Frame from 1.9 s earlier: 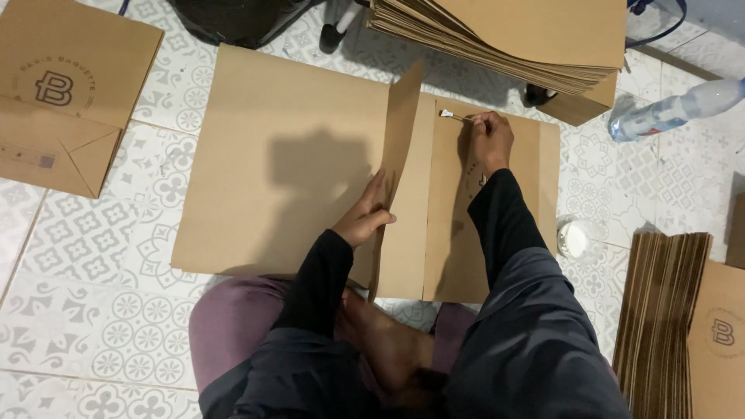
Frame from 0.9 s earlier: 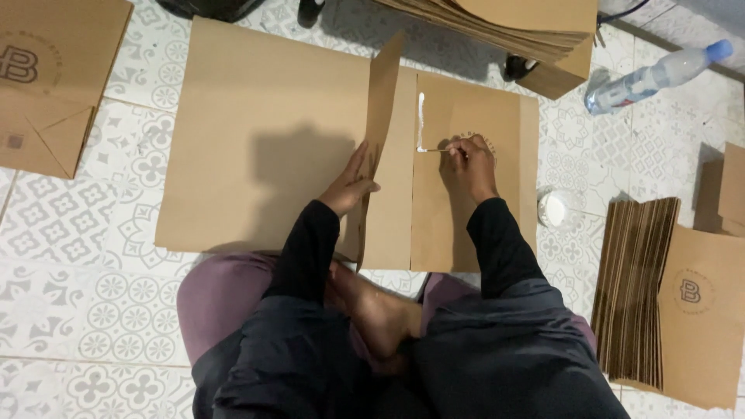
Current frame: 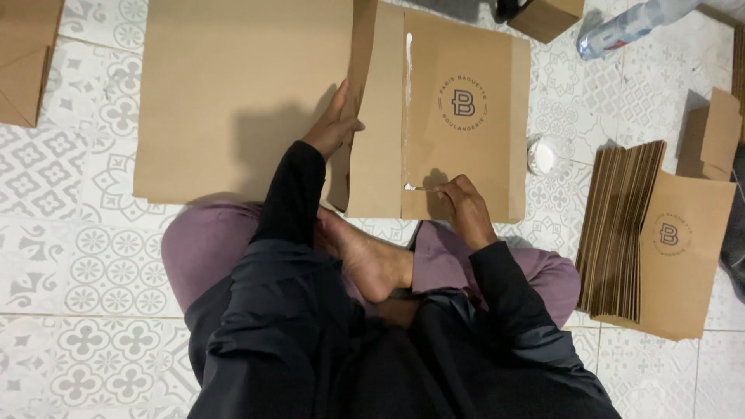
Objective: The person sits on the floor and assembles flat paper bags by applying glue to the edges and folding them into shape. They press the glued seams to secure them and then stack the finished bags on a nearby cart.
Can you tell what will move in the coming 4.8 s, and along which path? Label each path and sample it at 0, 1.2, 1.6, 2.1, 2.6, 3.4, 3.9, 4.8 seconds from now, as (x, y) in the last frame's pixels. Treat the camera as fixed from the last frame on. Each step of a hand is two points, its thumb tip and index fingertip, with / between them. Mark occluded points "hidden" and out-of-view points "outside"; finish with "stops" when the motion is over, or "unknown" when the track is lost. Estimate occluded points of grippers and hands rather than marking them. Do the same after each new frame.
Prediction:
thin glue applicator stick: (424, 189) (419, 193) (419, 166) (416, 184) (419, 165) (416, 136) (417, 134) (412, 25)
brown logo-printed paper bag sheet: (431, 116) (429, 112) (428, 112) (427, 111) (427, 112) (424, 116) (426, 113) (417, 109)
right hand: (441, 193)/(439, 190) (441, 199)/(435, 193) (441, 175)/(432, 172) (437, 193)/(432, 187) (444, 168)/(446, 180) (435, 142)/(444, 155) (439, 137)/(450, 143) (430, 41)/(428, 35)

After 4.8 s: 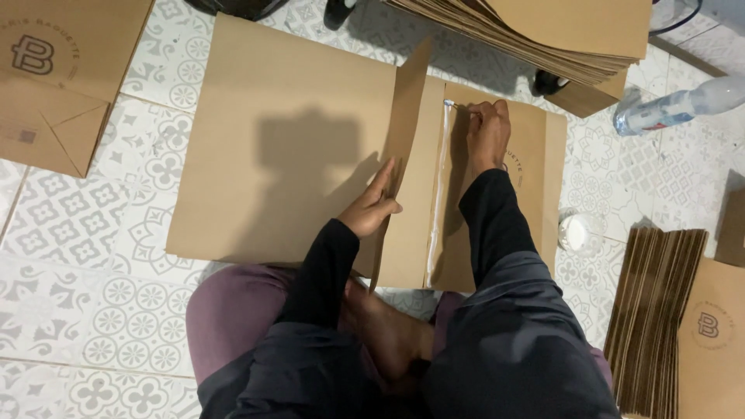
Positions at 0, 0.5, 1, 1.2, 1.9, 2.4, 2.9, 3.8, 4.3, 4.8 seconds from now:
thin glue applicator stick: (461, 106) (463, 92) (499, 121) (561, 191) (578, 239) (575, 230) (573, 221) stops
left hand: (403, 205)/(393, 156) (404, 206)/(396, 156) (407, 200)/(394, 157) (400, 183)/(394, 162) (398, 212)/(398, 180) (399, 210)/(398, 179) (402, 219)/(398, 180) (409, 100)/(402, 69) (413, 101)/(405, 70) (409, 178)/(395, 145)
right hand: (475, 115)/(473, 111) (477, 94)/(483, 100) (506, 136)/(507, 131) (568, 205)/(570, 200) (591, 240)/(590, 230) (566, 211)/(597, 204) (416, 107)/(433, 85) (421, 97)/(438, 76) (416, 174)/(433, 147) (419, 170)/(436, 143)

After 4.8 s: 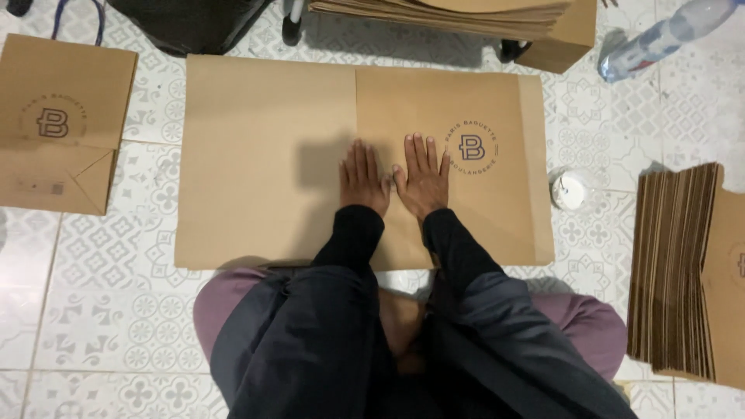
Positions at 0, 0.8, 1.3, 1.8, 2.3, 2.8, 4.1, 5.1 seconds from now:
brown logo-printed paper bag sheet: (442, 169) (460, 183) (470, 192) (473, 191) (474, 186) (463, 163) (470, 202) (484, 232)
left hand: (389, 177)/(370, 148) (396, 204)/(378, 178) (402, 226)/(380, 195) (400, 249)/(379, 210) (400, 233)/(379, 196) (401, 233)/(376, 189) (402, 248)/(377, 206) (359, 238)/(362, 228)
right hand: (394, 167)/(408, 138) (404, 210)/(411, 182) (410, 228)/(417, 199) (411, 233)/(419, 202) (409, 249)/(415, 218) (406, 252)/(413, 221) (415, 247)/(422, 217) (534, 265)/(540, 251)

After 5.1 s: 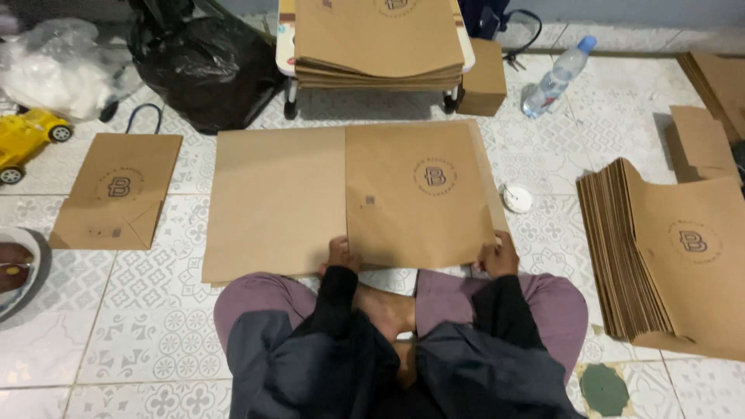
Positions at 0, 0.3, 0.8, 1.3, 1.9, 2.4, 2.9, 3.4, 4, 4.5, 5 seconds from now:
brown logo-printed paper bag sheet: (417, 196) (425, 211) (403, 109) (380, 41) outside (387, 39) stops
brown logo-printed paper bag sheet: (303, 200) (303, 200) (303, 200) (303, 200) (303, 200) (303, 200) (303, 200) (359, 186) (367, 191) (354, 201) (352, 204)
left hand: (340, 241)/(343, 237) (360, 289)/(348, 261) (326, 203)/(310, 173) (314, 102)/(295, 85) (322, 40)/(303, 29) (352, 164)/(343, 148) (361, 233)/(362, 212) (361, 232)/(359, 217) (342, 196)/(328, 181) (320, 205)/(307, 186) (320, 203)/(307, 184)
right hand: (486, 245)/(489, 233) (518, 270)/(523, 256) (502, 182)/(510, 166) (465, 106)/(475, 92) (448, 55)/(473, 41) (477, 140)/(485, 122) (498, 212)/(509, 207) (478, 196)/(482, 189) (335, 254)/(330, 237) (369, 153)/(383, 134) (367, 156)/(380, 139)

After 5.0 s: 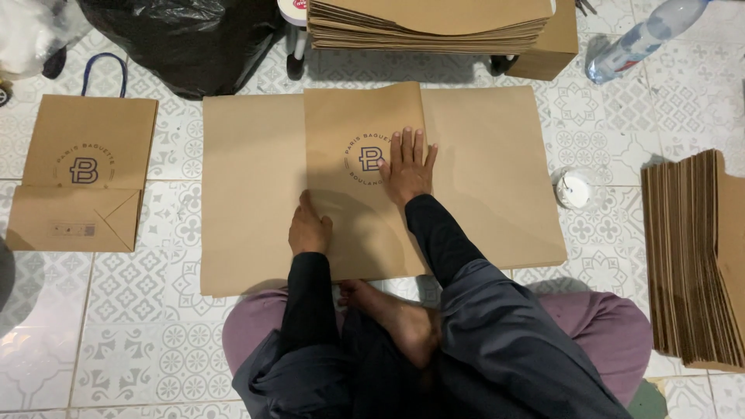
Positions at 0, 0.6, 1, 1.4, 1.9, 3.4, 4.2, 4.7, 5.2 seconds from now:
brown logo-printed paper bag sheet: (355, 186) (355, 185) (355, 182) (350, 188) (386, 195) (387, 202) (388, 207) stops
left hand: (321, 219)/(305, 193) (326, 219)/(309, 193) (325, 221)/(311, 198) (324, 187)/(304, 165) (384, 154)/(367, 123) (382, 139)/(370, 116) (379, 138)/(369, 115) (364, 124)/(364, 110) (360, 118)/(365, 110)
right hand: (379, 160)/(395, 135) (382, 160)/(397, 136) (395, 157)/(410, 132) (394, 160)/(409, 130) (433, 173)/(455, 145) (437, 138)/(458, 119) (471, 125)/(473, 124) (472, 131)/(476, 132) (471, 130)/(480, 126)

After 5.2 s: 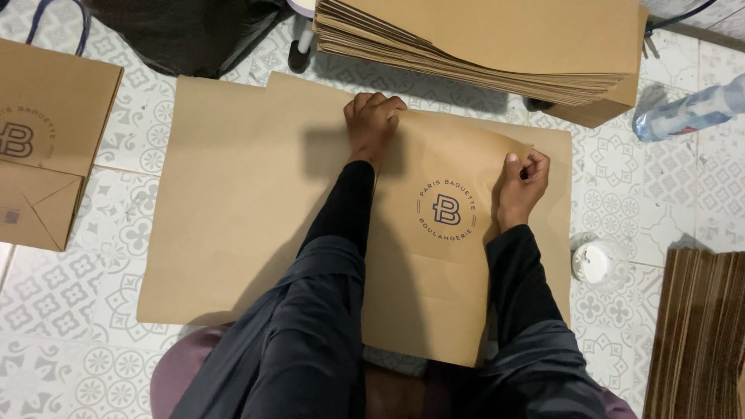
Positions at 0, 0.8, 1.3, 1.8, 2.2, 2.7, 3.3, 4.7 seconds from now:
brown logo-printed paper bag sheet: (404, 225) (405, 219) (403, 214) (398, 207) (405, 195) (411, 191) stops
left hand: (395, 119)/(403, 113) (392, 111)/(400, 106) (393, 109)/(397, 103) (392, 108)/(395, 85) (406, 221)/(398, 183) (409, 214)/(400, 177) (408, 218)/(401, 180) (413, 210)/(399, 175)
right hand: (514, 157)/(525, 156) (499, 151)/(515, 139) (491, 182)/(511, 164) (484, 178)/(501, 153) (485, 167)/(502, 144) (479, 209)/(493, 186) (463, 284)/(477, 259) (477, 277)/(488, 276)

